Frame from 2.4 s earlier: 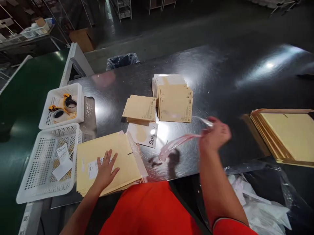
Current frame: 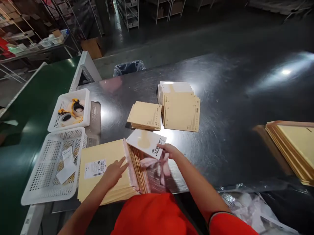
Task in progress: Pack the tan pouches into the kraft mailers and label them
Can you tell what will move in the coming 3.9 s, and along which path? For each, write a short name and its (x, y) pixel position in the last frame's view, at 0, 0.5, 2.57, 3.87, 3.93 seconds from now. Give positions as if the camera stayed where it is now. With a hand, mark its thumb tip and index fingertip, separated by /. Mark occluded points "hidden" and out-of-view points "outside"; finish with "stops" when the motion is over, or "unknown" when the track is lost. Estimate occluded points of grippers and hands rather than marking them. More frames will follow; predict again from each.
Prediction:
tan pouch with white printed face: (146, 142) (146, 159) hidden hidden hidden
bunch of pink peel-off strips: (159, 166) (163, 192) hidden (148, 156) (148, 150)
left hand: (117, 174)/(127, 166) (119, 174)/(127, 165) (125, 173)/(128, 160) (122, 176)/(124, 163) (122, 177)/(124, 164)
right hand: (156, 144)/(158, 145) (170, 160)/(163, 158) unknown

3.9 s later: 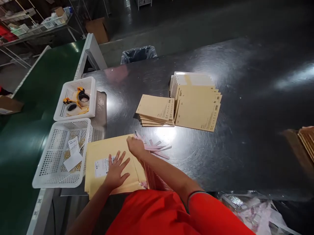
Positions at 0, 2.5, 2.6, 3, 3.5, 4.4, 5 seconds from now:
tan pouch: (156, 106) (156, 106) (156, 106) (156, 108) (166, 147) (163, 154) (160, 163)
right hand: (131, 143)/(130, 142) (230, 166)/(226, 163) (194, 137)/(193, 136) (162, 116)/(172, 115) (180, 159)/(185, 151) (178, 161)/(180, 148) (174, 160)/(169, 151)

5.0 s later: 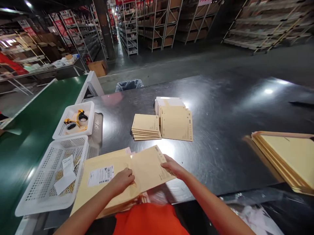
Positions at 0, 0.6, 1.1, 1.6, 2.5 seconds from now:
kraft mailer with label: (102, 181) (112, 181) (111, 178) stops
bunch of pink peel-off strips: hidden hidden hidden (189, 142) (147, 157)
left hand: (133, 180)/(132, 182) (139, 173)/(139, 178) (120, 182)/(120, 168) (120, 183)/(119, 168) (128, 184)/(125, 167)
right hand: (161, 165)/(157, 158) (135, 172)/(133, 173) (144, 186)/(141, 181) (199, 138)/(195, 143) (128, 152)/(128, 153)

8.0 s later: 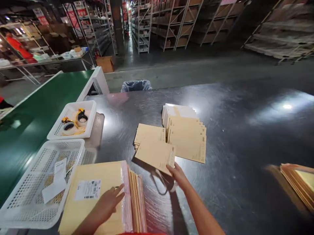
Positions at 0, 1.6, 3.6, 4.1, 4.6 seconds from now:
kraft mailer with label: (96, 196) (102, 195) hidden hidden hidden
kraft mailer with label: hidden hidden (106, 194) (106, 194) (93, 207)
tan pouch: (150, 133) (150, 133) (150, 133) (154, 147) (142, 191)
bunch of pink peel-off strips: (166, 181) hidden (158, 178) (166, 171) (161, 234)
left hand: (112, 209)/(125, 197) (114, 201)/(118, 185) unknown

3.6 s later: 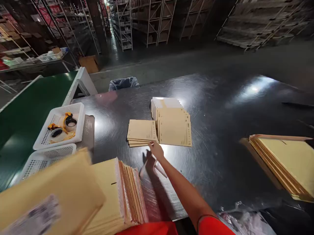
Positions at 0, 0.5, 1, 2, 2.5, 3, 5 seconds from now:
kraft mailer with label: (107, 189) (107, 189) (91, 206) (100, 198) (100, 198) (101, 196) hidden
tan pouch: (142, 130) (147, 141) (140, 183) hidden hidden hidden hidden
bunch of pink peel-off strips: (153, 168) (159, 161) (159, 217) (164, 190) (189, 151) hidden (152, 155)
right hand: (149, 145)/(148, 146) (155, 147)/(158, 147) (156, 191)/(151, 180) (139, 199)/(139, 198) (190, 149)/(184, 155) (136, 185)/(136, 189) (151, 137)/(155, 139)

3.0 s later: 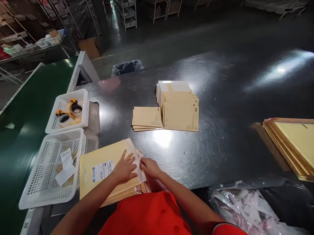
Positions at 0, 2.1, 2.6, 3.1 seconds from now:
kraft mailer with label: hidden (105, 170) (107, 176) (109, 170)
tan pouch: (147, 116) (147, 117) (146, 146) hidden
bunch of pink peel-off strips: hidden (156, 139) (158, 180) hidden
right hand: (141, 163)/(141, 167) (156, 122)/(160, 123) (157, 158)/(155, 151) unknown

